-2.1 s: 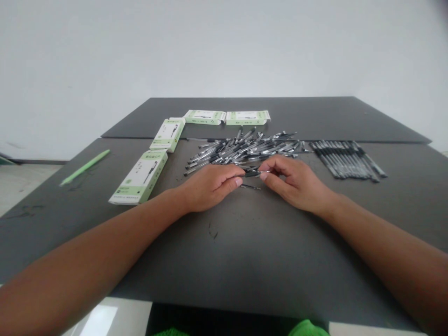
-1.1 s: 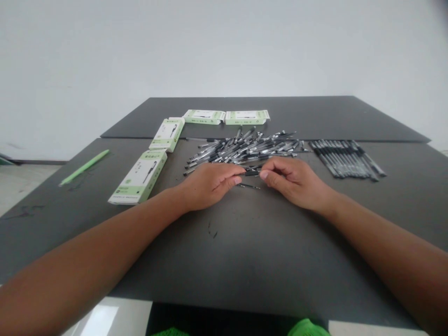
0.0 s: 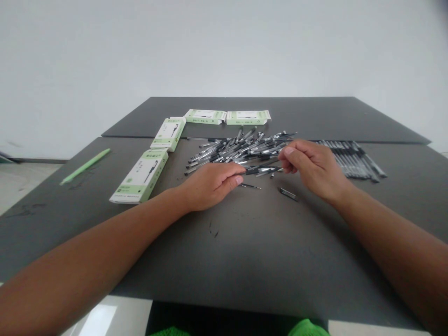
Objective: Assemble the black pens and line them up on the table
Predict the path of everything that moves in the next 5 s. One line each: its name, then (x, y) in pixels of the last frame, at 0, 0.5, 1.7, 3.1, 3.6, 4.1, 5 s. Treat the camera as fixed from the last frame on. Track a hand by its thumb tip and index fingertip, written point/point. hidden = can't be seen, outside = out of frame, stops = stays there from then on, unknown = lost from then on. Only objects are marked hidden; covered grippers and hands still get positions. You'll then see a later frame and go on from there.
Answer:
clear and black pen cap: (288, 193) (288, 193) (288, 193) (274, 177) (274, 169) (275, 165) (275, 164)
right hand: (284, 149)/(283, 165) (292, 144)/(291, 158) (281, 190)/(293, 187) (272, 187)/(273, 181) (267, 175)/(274, 171) (266, 167)/(277, 166) (274, 160)/(282, 161)

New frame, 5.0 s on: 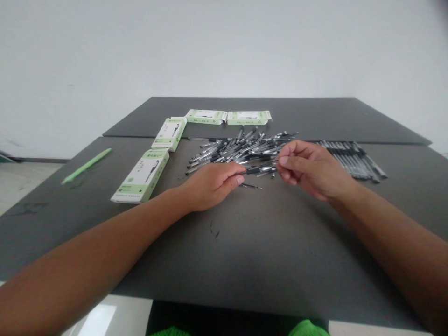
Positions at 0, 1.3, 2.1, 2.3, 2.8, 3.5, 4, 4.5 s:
clear and black pen cap: (277, 163) (274, 168) (268, 170) (266, 170) (266, 171) (265, 170) (266, 167) (271, 164)
right hand: (276, 159)/(284, 160) (270, 168)/(278, 167) (267, 172)/(274, 170) (266, 172)/(273, 171) (266, 173)/(272, 171) (264, 173)/(271, 172) (271, 162)/(262, 166) (274, 157)/(271, 172)

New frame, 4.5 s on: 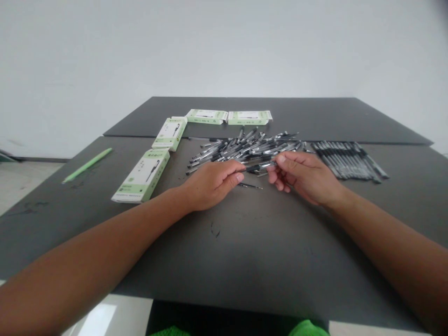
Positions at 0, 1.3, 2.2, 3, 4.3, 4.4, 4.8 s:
black gel pen: (252, 167) (251, 167) (253, 167) (259, 169) (318, 128) (319, 130) (325, 136)
clear and black pen cap: (272, 164) (275, 163) (275, 162) (283, 162) (333, 100) (327, 103) (329, 116)
left hand: (242, 177)/(245, 172) (242, 178)/(248, 169) (243, 177)/(248, 167) (251, 181)/(248, 181) (246, 181)/(244, 183) stops
right hand: (275, 157)/(272, 173) (292, 149)/(280, 196) (288, 149)/(280, 195) (265, 185)/(253, 178) (313, 124)/(314, 133) (312, 123)/(314, 134) (321, 136)/(316, 139)

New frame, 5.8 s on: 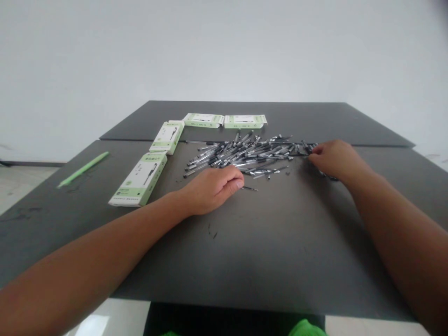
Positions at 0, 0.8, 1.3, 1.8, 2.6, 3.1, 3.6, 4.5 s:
left hand: (242, 183)/(241, 185) (242, 185)/(240, 187) (242, 185)/(240, 186) (242, 184)/(240, 186) (237, 174)/(233, 177) (229, 169)/(232, 164) (221, 164)/(221, 158) (221, 157)/(217, 166)
right hand: (312, 157)/(312, 160) (312, 160)/(313, 160) (312, 160)/(312, 159) (313, 161)/(312, 159) (278, 165)/(268, 159) (270, 171)/(263, 165) (269, 174)/(261, 169) (266, 176)/(259, 173)

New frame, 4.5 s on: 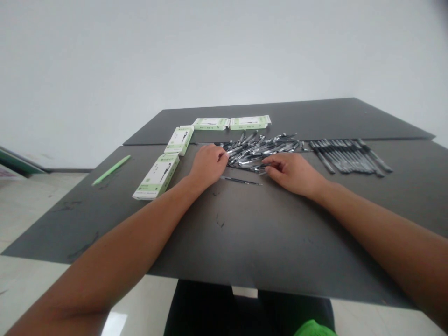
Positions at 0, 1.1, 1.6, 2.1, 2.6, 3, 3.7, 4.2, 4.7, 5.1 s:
clear pen barrel with black grip: (225, 154) (253, 163) (251, 160) (251, 153) (241, 153) (239, 156) stops
thin black ink refill: (243, 181) (243, 181) (243, 181) (248, 182) (248, 181) (250, 175) (264, 161) (273, 146) (276, 148) (276, 149)
left hand: (226, 154)/(223, 163) (248, 169)/(251, 163) (246, 164)/(250, 161) (250, 159)/(253, 158) (239, 159)/(243, 157) (238, 160)/(241, 159) stops
right hand: (268, 169)/(262, 167) (260, 162)/(264, 160) (260, 176)/(261, 174) (264, 185)/(258, 182) (267, 184)/(260, 181) (272, 183)/(264, 182) (280, 162)/(281, 162) (292, 144)/(300, 140) (298, 146)/(304, 142) (295, 146)/(305, 143)

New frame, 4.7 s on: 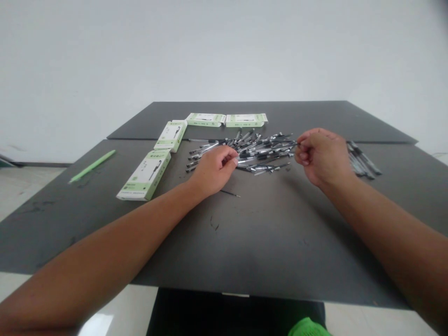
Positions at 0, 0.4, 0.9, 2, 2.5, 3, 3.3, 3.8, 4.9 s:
thin black ink refill: (278, 147) (277, 149) (278, 149) (276, 148) (275, 147) (275, 146) (273, 147) (266, 150) (266, 151)
left hand: (236, 161)/(237, 159) (236, 160)/(238, 159) (236, 161)/(238, 159) (240, 165)/(242, 166) stops
right hand: (299, 147)/(306, 143) (296, 146)/(307, 144) (295, 146)/(305, 144) (296, 147)/(298, 142) (291, 145)/(294, 140) (288, 145)/(289, 138) (287, 142)/(289, 138) (279, 144)/(282, 145) (279, 148)/(280, 143)

